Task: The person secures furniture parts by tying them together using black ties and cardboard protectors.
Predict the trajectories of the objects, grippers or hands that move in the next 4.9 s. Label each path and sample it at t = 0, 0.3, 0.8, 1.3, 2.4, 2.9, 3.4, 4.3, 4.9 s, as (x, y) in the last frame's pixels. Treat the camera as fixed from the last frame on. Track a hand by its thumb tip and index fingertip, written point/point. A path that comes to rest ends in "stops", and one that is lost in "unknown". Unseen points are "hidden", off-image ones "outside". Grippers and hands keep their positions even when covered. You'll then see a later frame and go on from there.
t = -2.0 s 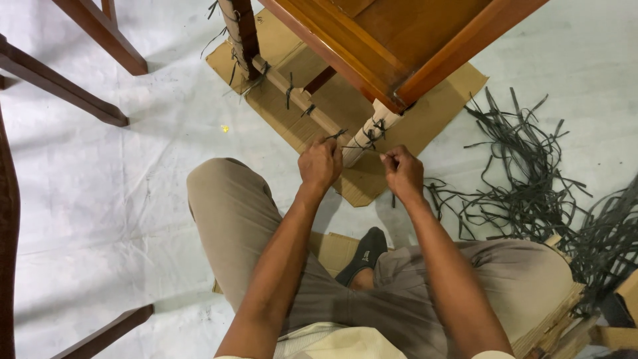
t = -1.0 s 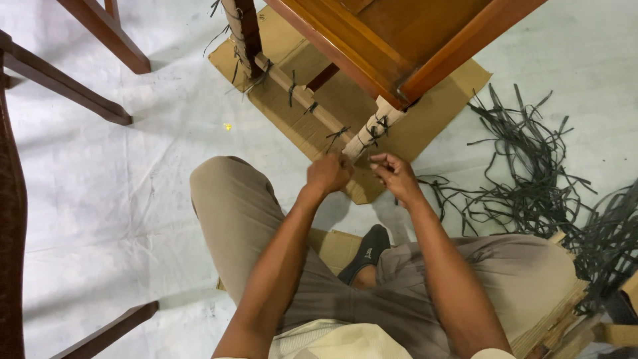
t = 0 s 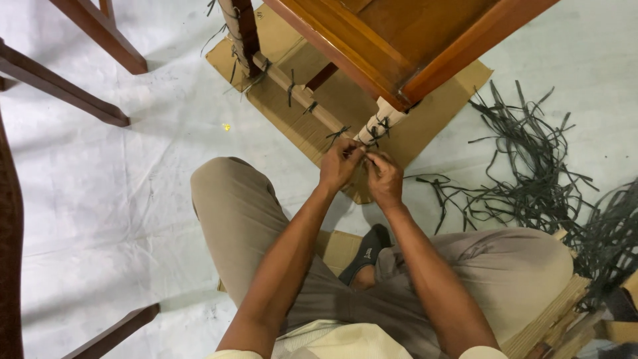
black tie strip: (362, 152) (362, 152) (364, 151) (363, 152) (364, 152) (365, 150) (362, 135) stops
black tie strip: hidden hidden hidden hidden hidden hidden hidden (428, 172) (423, 184)
left hand: (363, 148)/(360, 146) (360, 146)/(358, 149) (358, 150)/(360, 159) (357, 151)/(356, 153) (362, 141)/(362, 141) (362, 146)/(359, 140) (359, 153)/(348, 156) (391, 188)/(386, 186) (387, 190)/(382, 187)
right hand: (368, 160)/(367, 153) (367, 160)/(367, 155) (366, 157)/(368, 155) (365, 160)/(364, 154) (363, 161)/(364, 161) (359, 165)/(362, 168) (359, 168)/(363, 167) (409, 190)/(415, 190) (419, 190)/(419, 189)

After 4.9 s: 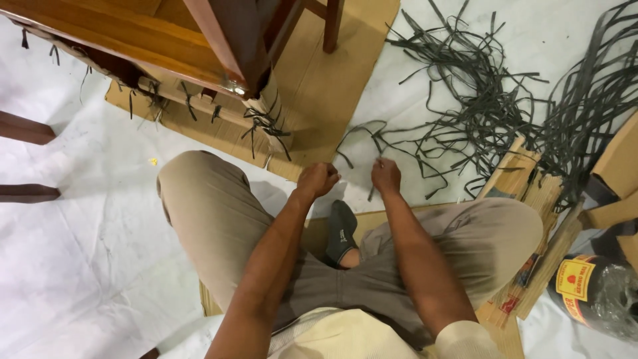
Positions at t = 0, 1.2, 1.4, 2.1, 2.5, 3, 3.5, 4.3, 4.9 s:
black tie strip: (379, 155) (357, 160) (357, 160) (339, 162) (344, 159) (312, 126) (292, 145) (296, 155) (301, 159)
left hand: (339, 177)/(335, 176) (349, 175)/(347, 171) (345, 162)/(346, 163) (330, 155)/(326, 154) (306, 154)/(306, 159) (236, 129)/(248, 127) (271, 143)/(274, 135) (278, 153)/(275, 158) (284, 152)/(290, 148)
right hand: (376, 162)/(377, 160) (368, 149)/(365, 151) (368, 148)/(366, 152) (343, 172)/(343, 173) (346, 159)/(345, 161) (317, 130)/(314, 127) (306, 136)/(305, 127) (313, 151)/(315, 154) (315, 158)/(314, 161)

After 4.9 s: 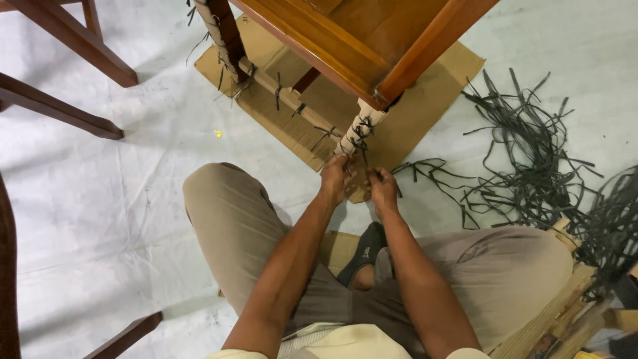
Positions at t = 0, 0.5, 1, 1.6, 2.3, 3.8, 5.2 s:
black tie strip: (357, 167) (352, 166) (354, 166) (352, 159) (350, 159) (351, 156) (353, 154)
left hand: (343, 155)/(350, 154) (346, 157)/(349, 164) (351, 161)/(354, 162) (350, 166)/(351, 163) (349, 160)/(346, 159) (347, 162)/(348, 159) (341, 158)/(337, 159)
right hand: (370, 170)/(367, 172) (355, 173)/(352, 176) (350, 174)/(354, 170) (358, 167)/(357, 159) (356, 168)/(355, 160) (355, 161)/(357, 159) (366, 156)/(372, 154)

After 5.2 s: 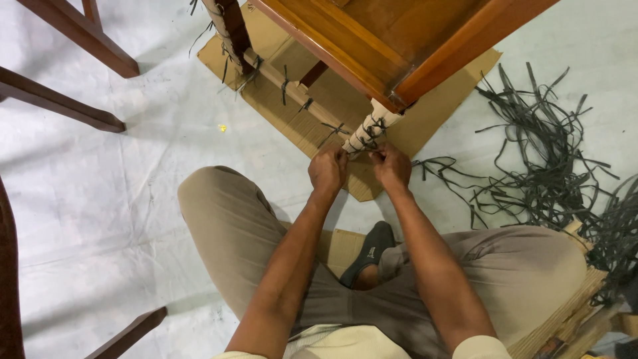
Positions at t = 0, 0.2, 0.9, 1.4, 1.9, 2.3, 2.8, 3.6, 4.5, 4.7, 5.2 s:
left hand: (346, 154)/(341, 155) (345, 154)/(341, 154) (347, 160)/(350, 156) (356, 165)/(356, 162) (357, 164)/(355, 162) (356, 154)/(353, 152) (357, 153)/(352, 151) (354, 150)/(350, 151) (344, 149)/(353, 153) (345, 151)/(352, 155) (350, 155)/(351, 152)
right hand: (371, 153)/(377, 150) (371, 152)/(378, 151) (363, 161)/(362, 157) (363, 162)/(360, 153) (362, 163)/(358, 155) (361, 161)/(362, 152) (360, 160)/(361, 156) (362, 155)/(363, 154) (359, 156)/(358, 151) stops

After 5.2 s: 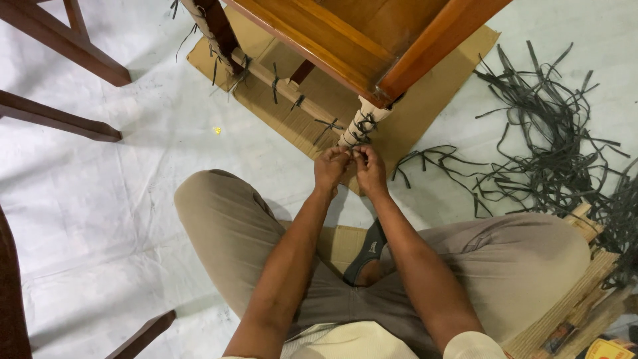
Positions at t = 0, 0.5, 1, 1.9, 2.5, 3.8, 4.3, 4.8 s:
black tie strip: (350, 149) (349, 146) (348, 145) (347, 142) (342, 136) stops
black tie strip: (400, 166) (400, 166) (400, 166) (400, 166) (391, 165) (385, 158) (363, 155) (368, 160)
left hand: (348, 153)/(348, 150) (348, 149)/(350, 146) (345, 147)/(345, 142) (345, 147)/(344, 142) (369, 170)/(368, 165) (372, 171)/(367, 169) (358, 151)/(355, 148) (361, 158)/(362, 154)
right hand: (356, 151)/(355, 149) (358, 153)/(357, 147) (356, 151)/(358, 151) (357, 157)/(356, 157) (374, 174)/(377, 171) (383, 169)/(385, 164) (361, 181)/(360, 183) (367, 173)/(364, 168)

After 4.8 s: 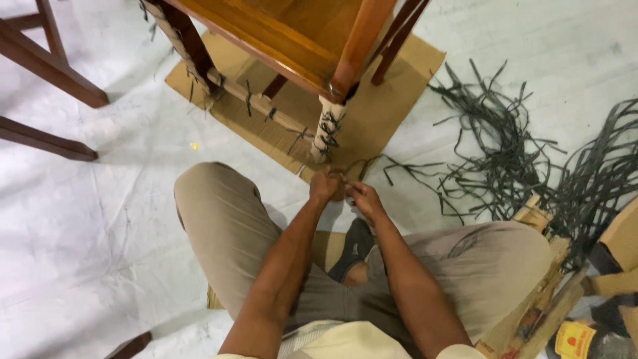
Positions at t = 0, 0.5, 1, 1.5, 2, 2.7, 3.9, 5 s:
black tie strip: (347, 176) (357, 188) (351, 185) (350, 185) (348, 183) (338, 181) (339, 184) (336, 197)
left hand: (340, 174)/(341, 171) (345, 201)/(344, 204) (343, 173)/(345, 176) (345, 180)/(340, 179) (340, 179)/(336, 181) (327, 168)/(321, 174) (329, 170)/(329, 179) (302, 156)/(300, 159)
right hand: (347, 188)/(344, 184) (368, 172)/(362, 174) (351, 186)/(349, 190) (349, 184)/(349, 190) (356, 181)/(356, 185) (347, 187)/(349, 195) (346, 186)/(347, 192) (396, 188)/(397, 194)

